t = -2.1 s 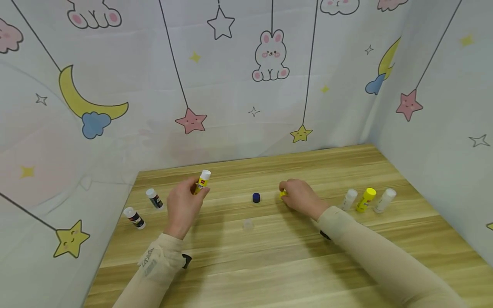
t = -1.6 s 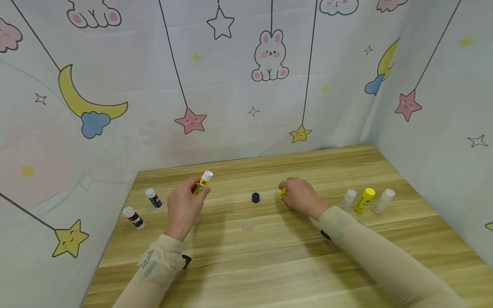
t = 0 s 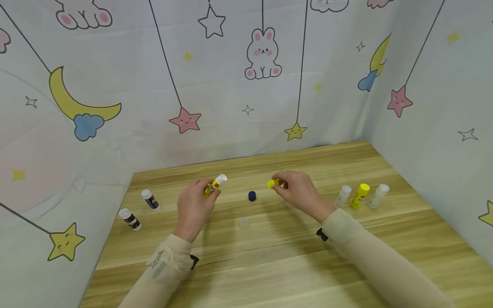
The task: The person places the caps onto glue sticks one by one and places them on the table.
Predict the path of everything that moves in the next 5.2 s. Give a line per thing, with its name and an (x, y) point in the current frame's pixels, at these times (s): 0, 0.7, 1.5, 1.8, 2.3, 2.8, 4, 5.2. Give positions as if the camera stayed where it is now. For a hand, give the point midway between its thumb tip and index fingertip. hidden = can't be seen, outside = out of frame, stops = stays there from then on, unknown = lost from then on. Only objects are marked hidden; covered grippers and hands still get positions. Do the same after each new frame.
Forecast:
yellow glue stick: (216, 184) (220, 184) (225, 187) (228, 187) (230, 188) (233, 189) (237, 191) (238, 193)
yellow glue stick cap: (273, 183) (266, 183) (258, 184) (257, 184) (255, 185) (254, 185) (250, 187) (248, 188)
left hand: (214, 187) (218, 186) (223, 189) (225, 189) (228, 189) (230, 191) (233, 194) (235, 195)
right hand: (268, 184) (263, 182) (255, 183) (254, 184) (253, 185) (251, 185) (248, 186) (246, 188)

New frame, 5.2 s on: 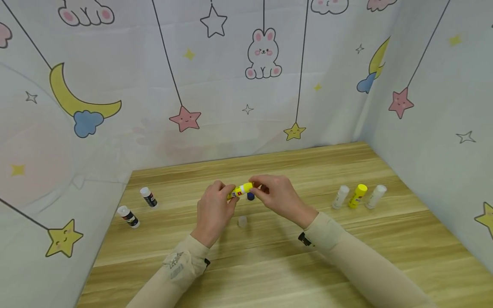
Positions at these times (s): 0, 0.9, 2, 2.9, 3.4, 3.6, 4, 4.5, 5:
yellow glue stick: (237, 192) (240, 194) (234, 194) (245, 194) (254, 194) (258, 194) (264, 195) (278, 198) (288, 200)
yellow glue stick cap: (247, 187) (247, 190) (241, 188) (257, 187) (265, 187) (269, 187) (274, 188) (287, 190) (297, 193)
left hand: (234, 193) (235, 196) (230, 195) (184, 178) (161, 177) (157, 177) (152, 183) (150, 186) (148, 187)
right hand: (246, 186) (245, 190) (236, 190) (252, 188) (260, 187) (263, 188) (269, 189) (280, 191) (290, 194)

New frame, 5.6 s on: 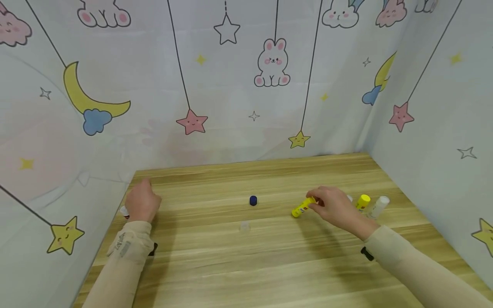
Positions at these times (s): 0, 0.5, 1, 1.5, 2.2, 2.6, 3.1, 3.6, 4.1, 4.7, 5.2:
yellow glue stick: (301, 208) (307, 208) (315, 208) (324, 209) (329, 211) stops
yellow glue stick cap: (310, 201) (316, 201) (323, 199) (329, 199) (333, 200) (333, 199) hidden hidden hidden (333, 200) (333, 200)
dark blue glue stick: hidden hidden (159, 193) (163, 193) (165, 191) (167, 188) (173, 185) (178, 182) (185, 181) (196, 183) (203, 186)
left hand: (150, 194) (150, 196) (156, 197) (160, 196) (162, 190) (165, 186) (172, 183) (176, 181) (184, 180) (195, 181) (203, 183)
right hand: (302, 201) (308, 201) (315, 200) (320, 200) (324, 201) (322, 199) (314, 189) (300, 183) (283, 181) (261, 184) (252, 191)

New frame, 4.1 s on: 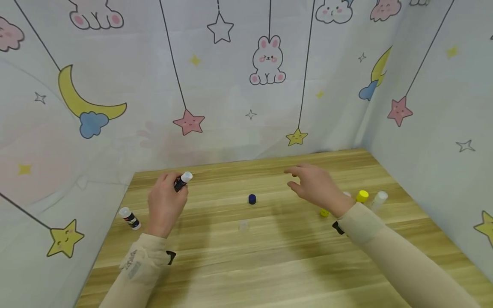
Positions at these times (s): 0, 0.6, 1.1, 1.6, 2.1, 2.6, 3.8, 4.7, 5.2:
dark blue glue stick: (182, 181) (192, 182) (200, 186) (206, 188) (210, 190) (208, 189) (210, 187) (221, 189) (225, 190)
dark blue glue stick cap: (252, 198) (252, 198) (252, 198) (252, 198) (252, 198) (254, 191) (261, 181) (252, 185) (250, 186)
left hand: (181, 180) (192, 181) (200, 183) (206, 186) (210, 188) (208, 187) (211, 186) (220, 188) (223, 189)
right hand: (281, 179) (259, 183) (250, 190) (244, 195) (244, 197) (247, 191) (253, 181) (245, 183) (243, 184)

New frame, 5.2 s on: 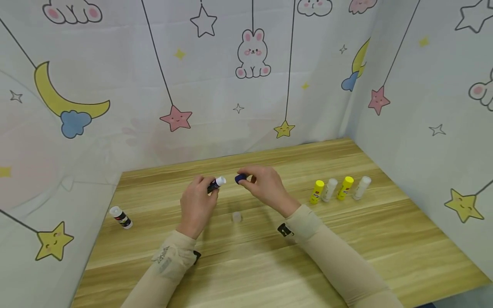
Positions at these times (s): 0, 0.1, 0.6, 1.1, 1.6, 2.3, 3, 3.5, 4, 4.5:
dark blue glue stick: (216, 184) (216, 184) (218, 185) (221, 187) (221, 188) (223, 188) stops
dark blue glue stick cap: (240, 178) (239, 178) (237, 179) (235, 180) (234, 181) stops
left hand: (214, 184) (214, 184) (217, 185) (220, 186) (221, 187) stops
right hand: (234, 177) (233, 177) (230, 178) (229, 179) (229, 180) stops

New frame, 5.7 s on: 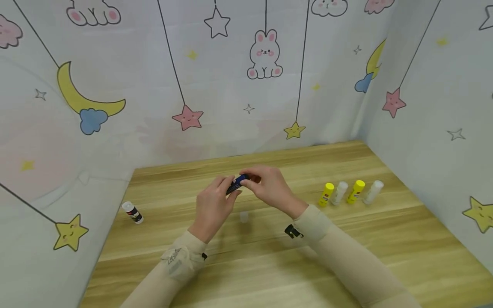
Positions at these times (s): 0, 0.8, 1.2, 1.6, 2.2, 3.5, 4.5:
dark blue glue stick: (234, 186) (248, 192) (258, 195) (269, 197) (275, 199) (289, 201) (299, 200)
dark blue glue stick cap: (242, 179) (257, 183) (266, 186) (275, 188) (281, 190) (294, 191) (303, 190)
left hand: (234, 184) (227, 181) (220, 179) (208, 176) (194, 174) (164, 177) (140, 181)
right hand: (236, 178) (249, 185) (257, 188) (266, 190) (272, 191) (284, 193) (293, 192)

